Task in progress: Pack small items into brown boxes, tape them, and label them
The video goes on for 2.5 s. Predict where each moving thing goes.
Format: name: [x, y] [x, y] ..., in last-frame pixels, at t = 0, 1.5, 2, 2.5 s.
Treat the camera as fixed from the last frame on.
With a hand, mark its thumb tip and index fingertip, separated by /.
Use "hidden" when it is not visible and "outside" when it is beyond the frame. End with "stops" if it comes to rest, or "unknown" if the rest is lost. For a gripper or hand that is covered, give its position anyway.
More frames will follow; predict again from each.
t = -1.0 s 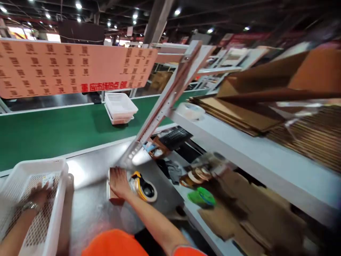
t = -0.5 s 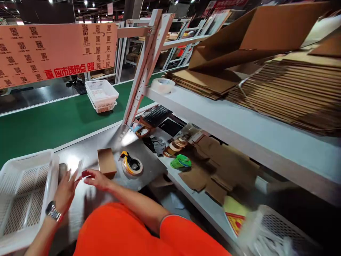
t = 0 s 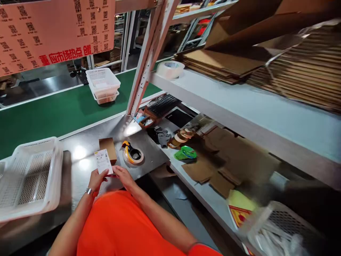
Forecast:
white shipping label: [103, 162] [106, 153] [106, 148] hidden
left hand: [110, 168]/[108, 170] [98, 150]/[99, 155] [111, 156]/[110, 157] [113, 149]/[110, 141]

